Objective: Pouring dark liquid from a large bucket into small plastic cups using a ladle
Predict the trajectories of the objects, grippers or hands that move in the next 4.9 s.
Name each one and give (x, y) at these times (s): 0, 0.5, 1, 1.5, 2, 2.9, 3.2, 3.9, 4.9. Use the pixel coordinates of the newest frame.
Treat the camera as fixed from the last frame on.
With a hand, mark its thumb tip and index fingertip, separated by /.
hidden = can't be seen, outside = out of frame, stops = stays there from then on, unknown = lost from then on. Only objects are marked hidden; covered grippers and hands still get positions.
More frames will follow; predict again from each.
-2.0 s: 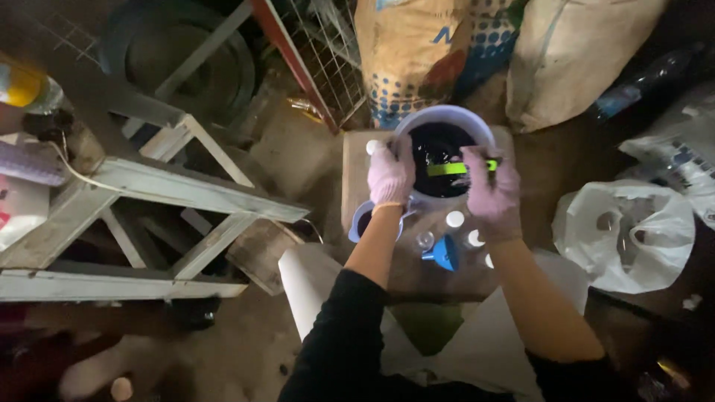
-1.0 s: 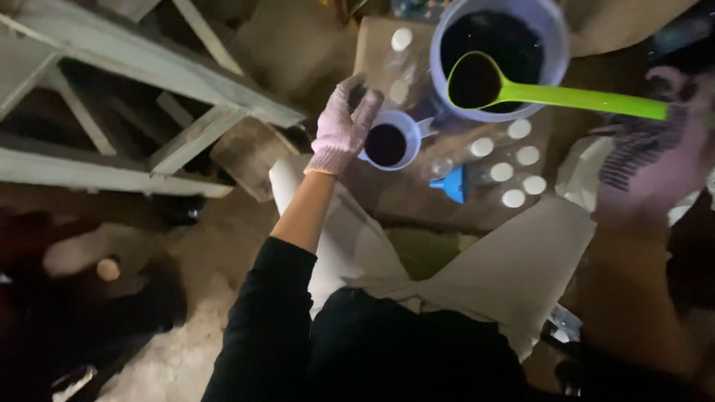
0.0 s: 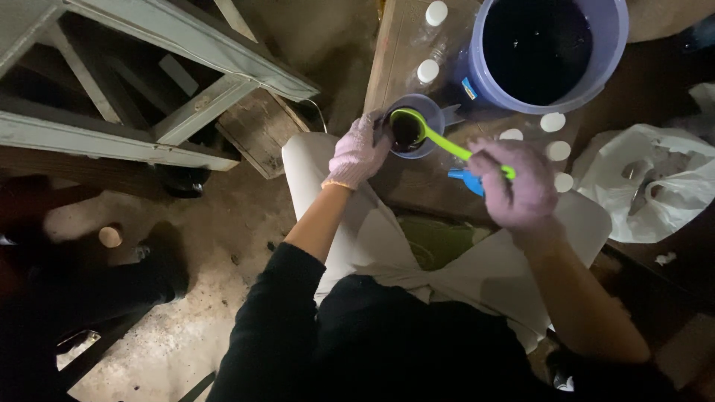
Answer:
green plastic ladle: (447, 145) (450, 134) (468, 147) (480, 143) (641, 59) (566, 18) (584, 2) (586, 10) (572, 10)
left hand: (390, 136)/(381, 116) (392, 127)/(381, 112) (397, 120)/(392, 121) (395, 109)/(391, 114) (459, 57)/(452, 48) outside outside outside outside
right hand: (473, 158)/(474, 146) (467, 185)/(472, 156) (486, 192)/(484, 160) (512, 168)/(512, 146) outside (559, 1)/outside outside/(581, 14) outside/(579, 32) outside/(566, 8)

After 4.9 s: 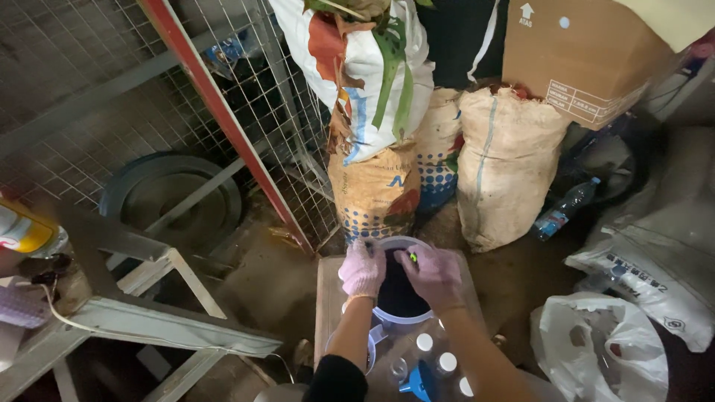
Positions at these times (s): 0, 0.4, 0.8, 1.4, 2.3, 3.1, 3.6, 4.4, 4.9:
green plastic ladle: (412, 258) (410, 260) (413, 260) (410, 268) (407, 264) (408, 272) (404, 267) stops
right hand: (397, 255)/(409, 258) (397, 253)/(411, 263) (398, 253)/(422, 272) (398, 256)/(419, 272) (388, 258)/(398, 259) (395, 261)/(408, 260) (392, 262)/(403, 265) (386, 266)/(391, 260) (389, 267)/(402, 269)

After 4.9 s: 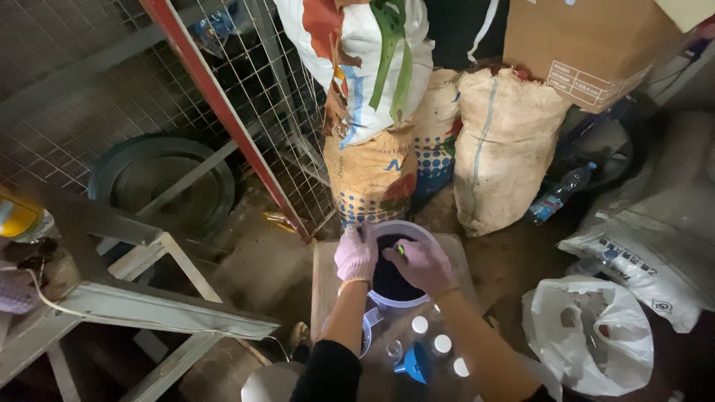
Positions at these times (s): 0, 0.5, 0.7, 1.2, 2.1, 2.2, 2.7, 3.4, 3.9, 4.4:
right hand: (385, 251)/(397, 253) (397, 236)/(407, 239) (385, 244)/(396, 244) (387, 249)/(395, 249) (386, 249)/(391, 246) (388, 250)/(394, 247) (388, 243)/(394, 240) (385, 250)/(392, 248) stops

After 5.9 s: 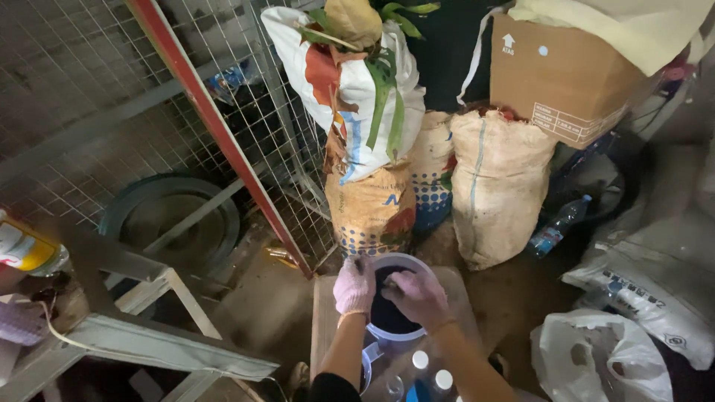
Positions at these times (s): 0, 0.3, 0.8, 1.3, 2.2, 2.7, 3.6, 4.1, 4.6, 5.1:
green plastic ladle: (392, 285) (393, 283) (396, 290) (398, 279) (412, 297) (402, 289) (404, 293) (398, 283) stops
right hand: (382, 289)/(388, 284) (379, 285)/(384, 281) (384, 285)/(395, 287) (383, 275)/(391, 276) (391, 272)/(398, 280) (397, 263)/(399, 277) (387, 272)/(395, 283) (383, 285)/(396, 289) (386, 278)/(394, 281) (386, 291)/(401, 291)

